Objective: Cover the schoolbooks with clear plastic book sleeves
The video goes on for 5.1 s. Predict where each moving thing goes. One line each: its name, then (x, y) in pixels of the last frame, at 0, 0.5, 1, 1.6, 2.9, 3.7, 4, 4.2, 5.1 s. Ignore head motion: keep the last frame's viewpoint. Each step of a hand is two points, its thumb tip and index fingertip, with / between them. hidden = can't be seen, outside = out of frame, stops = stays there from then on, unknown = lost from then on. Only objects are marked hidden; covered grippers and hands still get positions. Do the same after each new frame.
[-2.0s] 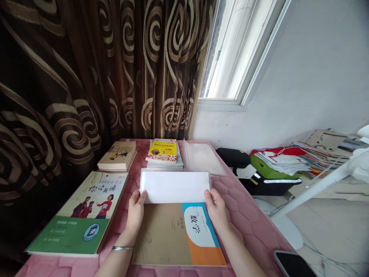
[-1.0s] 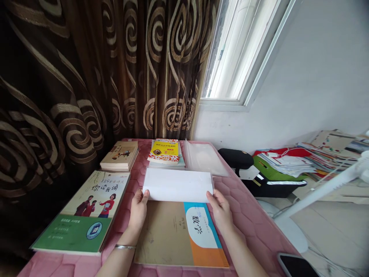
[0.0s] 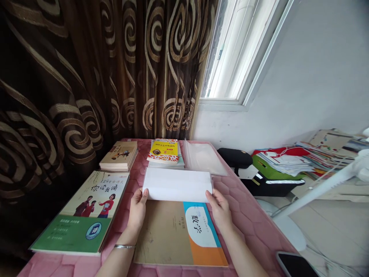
left hand: (148, 189)/(149, 192) (149, 189)/(149, 194) (147, 189)/(147, 191) (148, 190)/(146, 185) (149, 191)/(147, 189) (147, 190)/(144, 188) stops
right hand: (206, 192)/(207, 199) (207, 190)/(206, 198) (206, 190)/(207, 199) (205, 189)/(204, 195) (206, 188)/(206, 185) (207, 189)/(207, 198) (206, 190)/(205, 194) (206, 190)/(207, 198) (206, 189)/(207, 191)

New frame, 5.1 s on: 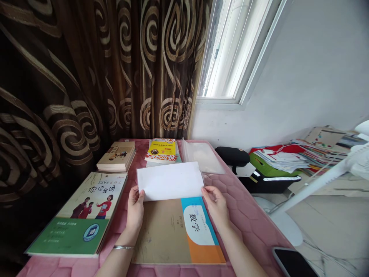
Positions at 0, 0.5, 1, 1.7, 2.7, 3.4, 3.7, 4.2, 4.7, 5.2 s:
left hand: (144, 190)/(142, 188) (145, 190)/(142, 188) (145, 190)/(143, 189) (145, 189)/(144, 191) (145, 189)/(146, 195) (147, 190)/(147, 191) (147, 190)/(148, 190) (148, 190)/(148, 189) (148, 189)/(148, 189) (148, 190)/(145, 190)
right hand: (203, 188)/(204, 190) (202, 188)/(204, 196) (201, 188)/(203, 192) (203, 188)/(202, 194) (203, 189)/(201, 192) (203, 188)/(208, 186) (203, 188)/(204, 188) (204, 188)/(207, 195) (204, 188)/(204, 194) (199, 190)/(197, 188)

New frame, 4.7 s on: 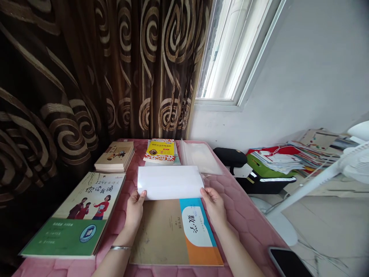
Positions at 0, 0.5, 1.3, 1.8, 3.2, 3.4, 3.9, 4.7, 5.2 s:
math textbook: (173, 215) (174, 216) (174, 216) (170, 233) (172, 230) (171, 227) (171, 223) stops
clear plastic book sleeve: (170, 182) (171, 181) (174, 184) (169, 201) (170, 198) stops
left hand: (147, 190)/(147, 189) (146, 190)/(143, 191) (175, 263)/(184, 249) outside/(182, 269) (167, 212)/(166, 198) (164, 204)/(164, 191) (166, 197)/(167, 183) (153, 188)/(144, 179) (173, 193)/(170, 181)
right hand: (202, 189)/(202, 194) (197, 190)/(195, 188) (198, 189)/(195, 186) (194, 198)/(192, 194) (166, 201)/(170, 190) (169, 200)/(170, 189) (161, 192)/(163, 182) (177, 189)/(185, 180) (175, 188)/(182, 180)

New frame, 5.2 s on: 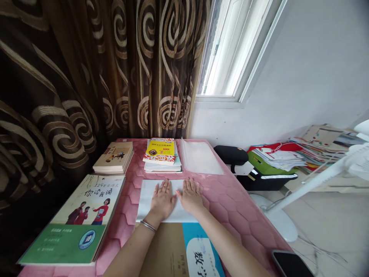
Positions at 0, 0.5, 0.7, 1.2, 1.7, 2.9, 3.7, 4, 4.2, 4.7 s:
left hand: (173, 196)/(169, 182) (169, 194)/(165, 181) (155, 191)/(150, 180) (169, 196)/(169, 182) (171, 196)/(169, 183) (157, 212)/(155, 200) stops
right hand: (175, 189)/(182, 181) (173, 189)/(177, 180) (180, 189)/(186, 180) (180, 189)/(186, 180) (165, 192)/(169, 183) (141, 191)/(149, 185) (141, 195)/(148, 182) (142, 180)/(149, 176) (141, 184)/(149, 178) (141, 186)/(147, 181)

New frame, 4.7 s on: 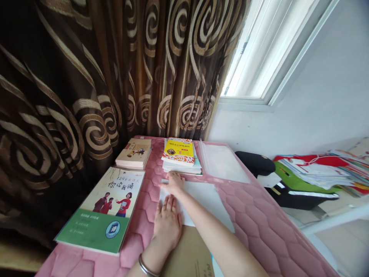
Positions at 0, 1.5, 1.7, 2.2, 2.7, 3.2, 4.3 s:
left hand: (179, 212)/(176, 199) (177, 212)/(176, 198) (177, 212)/(178, 199) (230, 219)/(221, 202) stops
right hand: (160, 184)/(166, 179) (215, 208)/(209, 199) (216, 206)/(210, 199) (219, 200)/(216, 198) (213, 182)/(218, 186) (215, 196)/(220, 193) (213, 187)/(218, 189)

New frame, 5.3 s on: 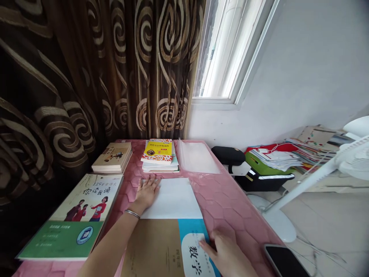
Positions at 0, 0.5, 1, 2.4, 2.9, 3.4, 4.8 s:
math textbook: (168, 223) (166, 222) (168, 219) (177, 213) (177, 212) (182, 213) (177, 211)
clear plastic book sleeve: (167, 198) (166, 197) (141, 209) (153, 202) (155, 197) (182, 211) (177, 211)
left hand: (158, 187)/(159, 180) (152, 183)/(154, 177) (128, 199)/(121, 203) unknown
right hand: (202, 238)/(208, 245) (204, 252)/(206, 253) (193, 187)/(187, 183) (157, 201)/(152, 189) (162, 194)/(153, 187) (190, 177)/(180, 181) (191, 186)/(187, 187)

